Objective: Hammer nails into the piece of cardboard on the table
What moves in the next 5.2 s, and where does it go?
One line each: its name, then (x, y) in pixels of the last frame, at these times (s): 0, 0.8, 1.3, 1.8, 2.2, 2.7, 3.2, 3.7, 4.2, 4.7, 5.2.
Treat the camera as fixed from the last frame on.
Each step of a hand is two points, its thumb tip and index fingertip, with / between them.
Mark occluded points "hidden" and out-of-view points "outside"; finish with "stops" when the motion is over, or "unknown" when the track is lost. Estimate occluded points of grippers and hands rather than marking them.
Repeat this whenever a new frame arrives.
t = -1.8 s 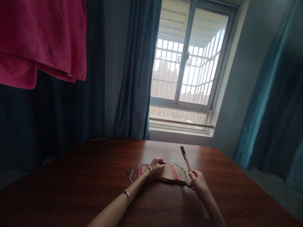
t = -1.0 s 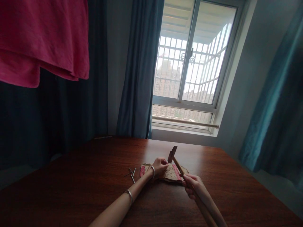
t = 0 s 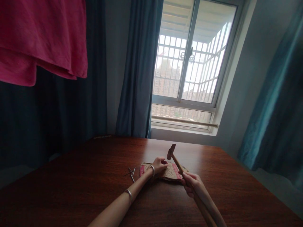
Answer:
wooden-handled hammer: (180, 169) (181, 170) (181, 170) (181, 170) (181, 172) (180, 171) (181, 170) (186, 177) (184, 181) (185, 184) (187, 187)
left hand: (168, 165)/(168, 165) (168, 167)/(168, 165) (167, 168)/(167, 166) (168, 166)/(167, 166) (168, 166)/(168, 166) (168, 167)/(167, 167) (167, 167)/(167, 167) (167, 167)/(168, 162) (156, 146)/(157, 147) (129, 171)/(130, 170) (124, 175)/(126, 175)
right hand: (183, 173)/(182, 179) (184, 173)/(183, 178) (184, 173)/(184, 179) (184, 174)/(184, 181) (184, 173)/(183, 181) (183, 174)/(183, 181) (184, 173)/(184, 181) (187, 180)/(184, 179) (185, 182)/(184, 180) (186, 179)/(188, 179) (189, 179)/(188, 180)

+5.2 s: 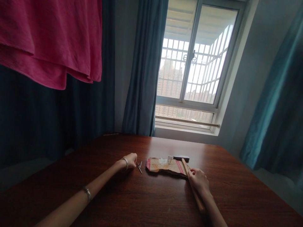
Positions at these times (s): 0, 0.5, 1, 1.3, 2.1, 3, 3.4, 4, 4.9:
wooden-handled hammer: (187, 173) (187, 173) (187, 173) (187, 173) (187, 173) (187, 173) (186, 167) (187, 162) (182, 160)
steel nail: (136, 163) (145, 162) (172, 160) (174, 158) (173, 158) stops
left hand: (133, 166)/(134, 166) (145, 164)/(144, 165) (172, 162)/(172, 163) (168, 153)/(169, 153) (174, 159)/(173, 152) (173, 158)/(173, 159) stops
right hand: (190, 171)/(190, 172) (188, 168)/(187, 169) (173, 160)/(171, 161) (175, 158)/(175, 160) (174, 158)/(173, 160) (178, 159)/(177, 159) (189, 178)/(189, 171) (191, 170)/(189, 169) (187, 170)/(185, 171)

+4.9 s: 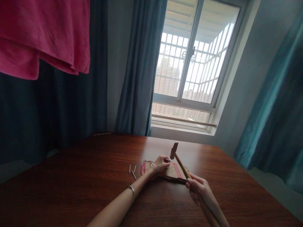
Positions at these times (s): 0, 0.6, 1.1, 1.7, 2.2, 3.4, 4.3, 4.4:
wooden-handled hammer: (186, 173) (186, 173) (185, 174) (195, 176) (196, 180) (200, 187) (200, 180) (200, 180)
steel nail: (169, 162) (170, 162) (170, 163) (169, 163) (169, 163) (169, 169) stops
steel nail: (130, 168) (130, 168) (130, 168) (130, 168) (130, 168) (130, 168) (139, 159) (145, 158)
left hand: (170, 164)/(170, 163) (170, 164)/(171, 163) (170, 164)/(170, 163) (170, 164)/(171, 163) (169, 164)/(170, 163) (136, 157)/(133, 160) (140, 161)/(138, 162) (145, 159)/(144, 160)
right hand: (188, 179)/(185, 178) (188, 178)/(185, 178) (188, 178)/(184, 177) (196, 185)/(194, 178) (198, 187)/(196, 179) (201, 184)/(200, 181) (190, 179)/(186, 176) (185, 176)/(181, 173)

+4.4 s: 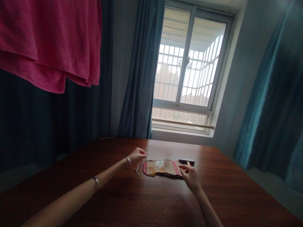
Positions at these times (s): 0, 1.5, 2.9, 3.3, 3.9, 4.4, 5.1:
wooden-handled hammer: (190, 166) (190, 166) (190, 166) (191, 171) (189, 163) (181, 162) (181, 160)
steel nail: (147, 156) (169, 161) stops
left hand: (147, 156)/(146, 158) (167, 151)/(168, 153) (170, 161)/(170, 160) stops
right hand: (181, 169)/(178, 168) (171, 159)/(169, 160) unknown

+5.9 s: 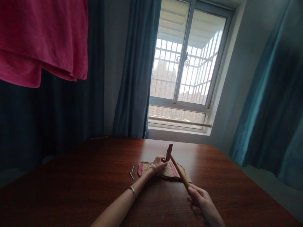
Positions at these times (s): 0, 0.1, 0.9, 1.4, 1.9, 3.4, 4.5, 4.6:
wooden-handled hammer: (180, 173) (181, 172) (180, 174) (190, 172) (194, 176) stops
steel nail: (132, 176) (132, 176) (132, 176) (132, 176) (132, 176) (131, 175) (144, 162) (151, 164)
left hand: (168, 163)/(167, 162) (167, 163)/(167, 162) (167, 163)/(167, 162) (167, 163)/(168, 162) (167, 163)/(168, 160) (139, 166)/(133, 171) (143, 163)/(143, 165) (151, 164)/(150, 166)
right hand: (189, 186)/(186, 188) (189, 186)/(187, 188) (189, 187)/(185, 188) (194, 187)/(194, 182) (199, 188)/(199, 183) (199, 190)/(200, 183) (180, 177)/(177, 174) (172, 173)/(169, 171)

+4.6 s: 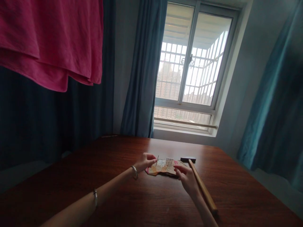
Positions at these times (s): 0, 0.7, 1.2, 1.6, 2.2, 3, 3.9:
steel nail: (157, 160) (174, 159) stops
left hand: (157, 160)/(156, 162) (168, 162)/(168, 162) (171, 158)/(170, 151) (173, 158)/(173, 154) (172, 159)/(173, 156) (173, 159)/(173, 158) (175, 159)/(175, 159)
right hand: (176, 169)/(174, 167) (174, 160)/(173, 160) (176, 157)/(174, 158) (176, 157)/(173, 158) (175, 158)/(173, 158) (175, 159)/(173, 159) (175, 161)/(173, 162)

